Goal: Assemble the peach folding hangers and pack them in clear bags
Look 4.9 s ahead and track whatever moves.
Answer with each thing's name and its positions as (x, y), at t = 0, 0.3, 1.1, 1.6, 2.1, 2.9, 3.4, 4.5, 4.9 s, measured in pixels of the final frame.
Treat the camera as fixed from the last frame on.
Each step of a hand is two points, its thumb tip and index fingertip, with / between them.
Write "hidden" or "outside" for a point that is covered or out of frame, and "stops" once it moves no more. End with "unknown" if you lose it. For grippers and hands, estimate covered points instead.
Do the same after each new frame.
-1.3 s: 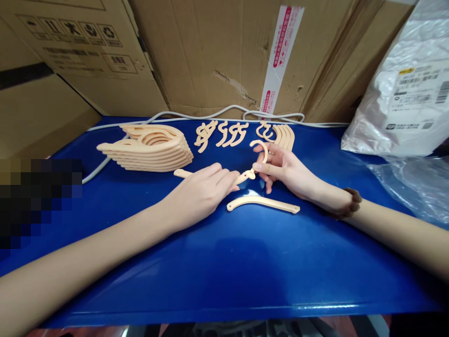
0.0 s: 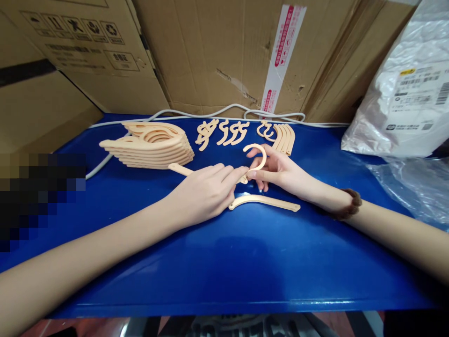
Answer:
peach hanger hook: (263, 156) (259, 151) (244, 152) (249, 157) (252, 158) (250, 158) (249, 155) (249, 155) (253, 157)
peach hanger arm: (206, 178) (199, 178) (213, 200) (214, 202) (217, 204) (211, 204) (213, 204) (215, 201) (218, 202)
peach hanger arm: (265, 200) (265, 200) (271, 191) (275, 190) (277, 190) (273, 195) (272, 197) stops
left hand: (235, 184)/(244, 173) (239, 177)/(241, 174) (245, 172)/(246, 175) (248, 176)/(253, 176) (250, 180)/(256, 175) (246, 178)/(253, 175) (245, 181)/(250, 179) (247, 179)/(251, 175) (249, 184)/(252, 183)
right hand: (246, 174)/(250, 157) (243, 191)/(261, 192) (272, 188)/(262, 190) (262, 191)/(260, 185) (262, 193)/(258, 184) (261, 197)/(250, 186) (259, 199)/(250, 191) (255, 195)/(255, 198) (258, 199)/(256, 204)

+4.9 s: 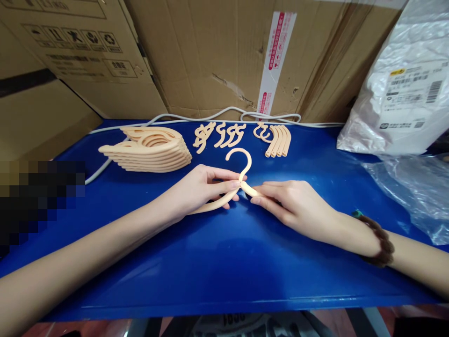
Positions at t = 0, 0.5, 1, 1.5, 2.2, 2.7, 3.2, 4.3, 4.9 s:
peach hanger hook: (248, 158) (262, 170) (251, 160) (253, 160) (244, 162) (255, 169) (257, 175) stops
peach hanger arm: (215, 203) (206, 194) (201, 186) (204, 189) (214, 195) (245, 202) (250, 195) (257, 195) (255, 195)
peach hanger arm: (270, 198) (273, 191) (265, 169) (265, 161) (254, 164) (260, 160) (260, 168) stops
left hand: (245, 185)/(248, 184) (244, 197)/(245, 188) (239, 185)/(231, 181) (241, 190)/(234, 184) (241, 201)/(240, 194) (244, 206)/(247, 194) (239, 195)/(239, 195) stops
right hand: (253, 199)/(253, 204) (259, 200)/(270, 195) (267, 183)/(264, 169) (263, 188)/(251, 168) (261, 192)/(252, 182) (269, 174)/(270, 176) (271, 174)/(265, 169) (195, 139)/(192, 135) (242, 123)/(240, 120)

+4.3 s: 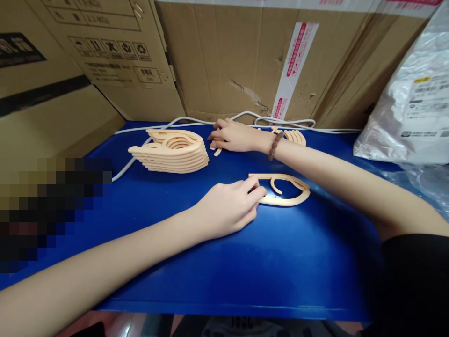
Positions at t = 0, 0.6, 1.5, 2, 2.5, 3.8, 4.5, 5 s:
small peach hanger clip: hidden hidden hidden hidden (260, 143) (256, 179) (249, 173) (252, 177)
left hand: (255, 201)/(258, 198) (255, 202)/(258, 199) (255, 202)/(259, 201) (259, 201)/(263, 194) (257, 197)/(262, 188) (259, 187)/(244, 184) (254, 179)/(249, 176) (258, 184)/(254, 181)
right hand: (212, 143)/(208, 139) (259, 129)/(255, 126) (264, 134)/(257, 131) (262, 138)/(261, 133) (267, 134)/(264, 137) (266, 180)/(264, 170) (269, 214)/(268, 213) (274, 209)/(271, 201)

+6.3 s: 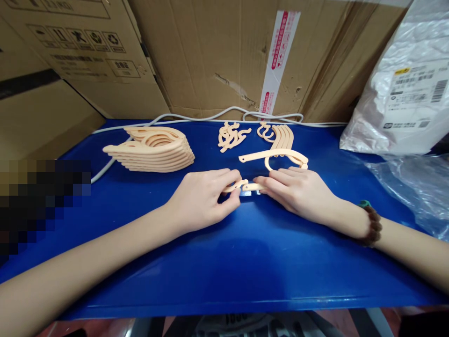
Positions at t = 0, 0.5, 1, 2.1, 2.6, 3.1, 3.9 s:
small peach hanger clip: (234, 185) (233, 187) (237, 188) (238, 192) (234, 194) stops
left hand: (238, 188)/(236, 192) (239, 189)/(237, 195) (244, 194)/(230, 192) (246, 195)/(227, 194) (242, 193)/(226, 196) (246, 200)/(224, 199) (243, 196)/(225, 200)

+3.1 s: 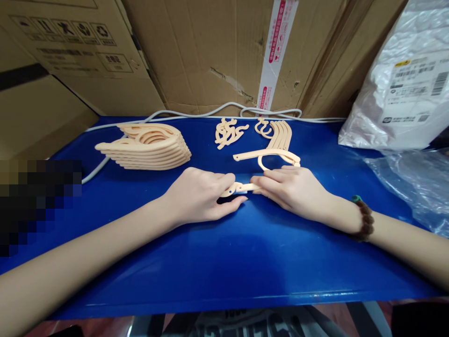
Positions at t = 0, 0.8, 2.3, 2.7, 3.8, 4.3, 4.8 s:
peach hanger arm: (267, 187) (265, 186) (264, 188) (262, 194) (259, 193) (257, 193) (255, 191)
small peach hanger clip: (229, 191) (229, 191) (227, 192) (220, 169) (235, 166) (236, 169) (242, 174)
left hand: (243, 197)/(220, 196) (240, 192)/(222, 197) (233, 191)/(223, 196) (232, 196)/(231, 197) (232, 189)/(234, 189) (244, 197)/(240, 164) (242, 194)/(242, 173)
right hand: (255, 191)/(254, 183) (256, 190)/(250, 181) (272, 166)/(266, 167) (272, 162)/(268, 159) (274, 160)/(275, 157) (272, 163)/(272, 158) (272, 161)/(267, 152)

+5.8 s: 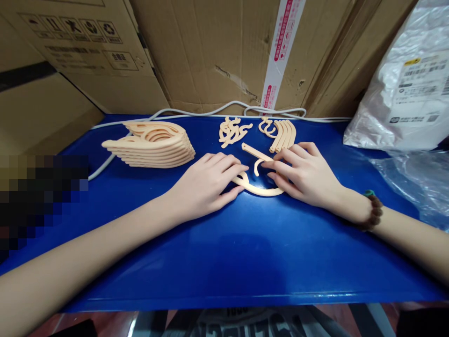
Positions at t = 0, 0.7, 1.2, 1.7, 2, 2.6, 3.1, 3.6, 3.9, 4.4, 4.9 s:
peach hanger hook: (257, 164) (252, 174) (246, 188) (236, 183) (235, 180) (235, 180) (234, 180) (238, 174) hidden hidden hidden
peach hanger arm: (256, 191) (246, 194) (230, 195) (226, 171) (225, 167) (226, 166) (225, 166) (228, 166) (230, 166) (233, 162) (234, 159)
peach hanger arm: (265, 156) (262, 170) (254, 199) (237, 198) (238, 196) (237, 196) (237, 196) (239, 196) (239, 195) (244, 181) (244, 181)
small peach hanger clip: (243, 179) (244, 174) (245, 177) (243, 169) (242, 166) (242, 166) (242, 165) (245, 166) (243, 167) hidden hidden
small peach hanger clip: (241, 131) (241, 131) (241, 131) (241, 131) (241, 131) (241, 132) (251, 128) (292, 153) (275, 160) (271, 169) (274, 172)
left hand: (244, 186)/(246, 170) (234, 175)/(233, 172) (246, 186)/(240, 180) (233, 170)/(238, 170) (231, 167)/(235, 170) (226, 166)/(235, 170) (229, 166)/(234, 171) (241, 175)/(244, 173) (250, 202)/(248, 194) (250, 186)/(248, 182) (250, 186)/(247, 180)
right hand: (271, 173)/(262, 166) (270, 192)/(257, 181) (263, 203)/(250, 197) (262, 196)/(263, 190) (259, 177)/(259, 169) (247, 122)/(248, 124) (255, 126)/(259, 124) (284, 133)/(281, 142) (269, 167)/(275, 173) (271, 170)/(269, 179) (266, 180)/(261, 180)

